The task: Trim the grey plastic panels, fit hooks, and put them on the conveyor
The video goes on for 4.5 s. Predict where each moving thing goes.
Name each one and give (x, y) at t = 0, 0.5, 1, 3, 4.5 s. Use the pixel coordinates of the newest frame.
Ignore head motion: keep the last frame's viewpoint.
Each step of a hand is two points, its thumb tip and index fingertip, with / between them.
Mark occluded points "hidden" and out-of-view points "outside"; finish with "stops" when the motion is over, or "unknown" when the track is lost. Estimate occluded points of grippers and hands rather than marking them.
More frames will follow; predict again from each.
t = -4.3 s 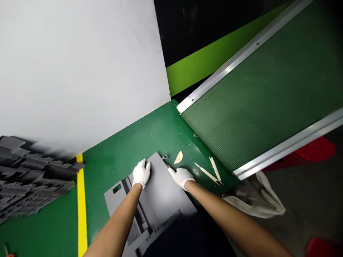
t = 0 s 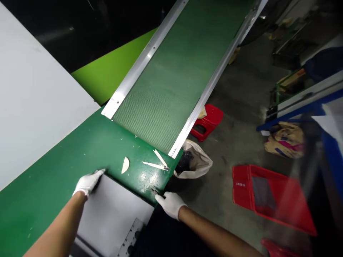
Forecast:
black-handled cutting pliers: (158, 193) (147, 205) stops
cream-handled utility knife: (155, 166) (155, 166) (133, 201) outside outside
right hand: (156, 195)/(161, 203) (139, 182)/(144, 177) (109, 217)/(115, 212) unknown

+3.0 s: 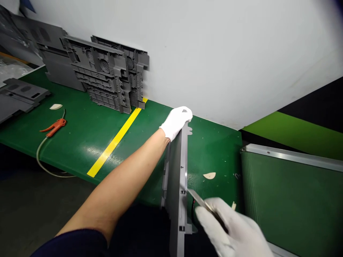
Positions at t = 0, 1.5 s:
grey plastic panel: (178, 189) (179, 177)
cream-handled utility knife: (204, 205) (193, 128)
left hand: (190, 117)/(190, 119) (192, 98)/(191, 117)
right hand: (189, 209)/(193, 221) (192, 126)/(206, 135)

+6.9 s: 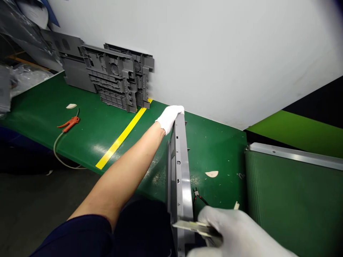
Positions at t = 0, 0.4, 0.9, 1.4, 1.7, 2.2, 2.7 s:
grey plastic panel: (181, 186) (178, 182) (173, 174) stops
cream-handled utility knife: (199, 228) (187, 179) (181, 122) (179, 118) (180, 118) (183, 121) (178, 135)
left hand: (184, 113)/(180, 114) (181, 112)/(179, 115) (180, 100)/(174, 113) (179, 100)/(173, 113) (179, 102)/(174, 113) stops
right hand: (189, 224)/(206, 234) (187, 178)/(201, 195) (179, 118)/(192, 131) (176, 115)/(190, 123) (178, 117)/(193, 126) (180, 120)/(196, 129) (177, 129)/(194, 138)

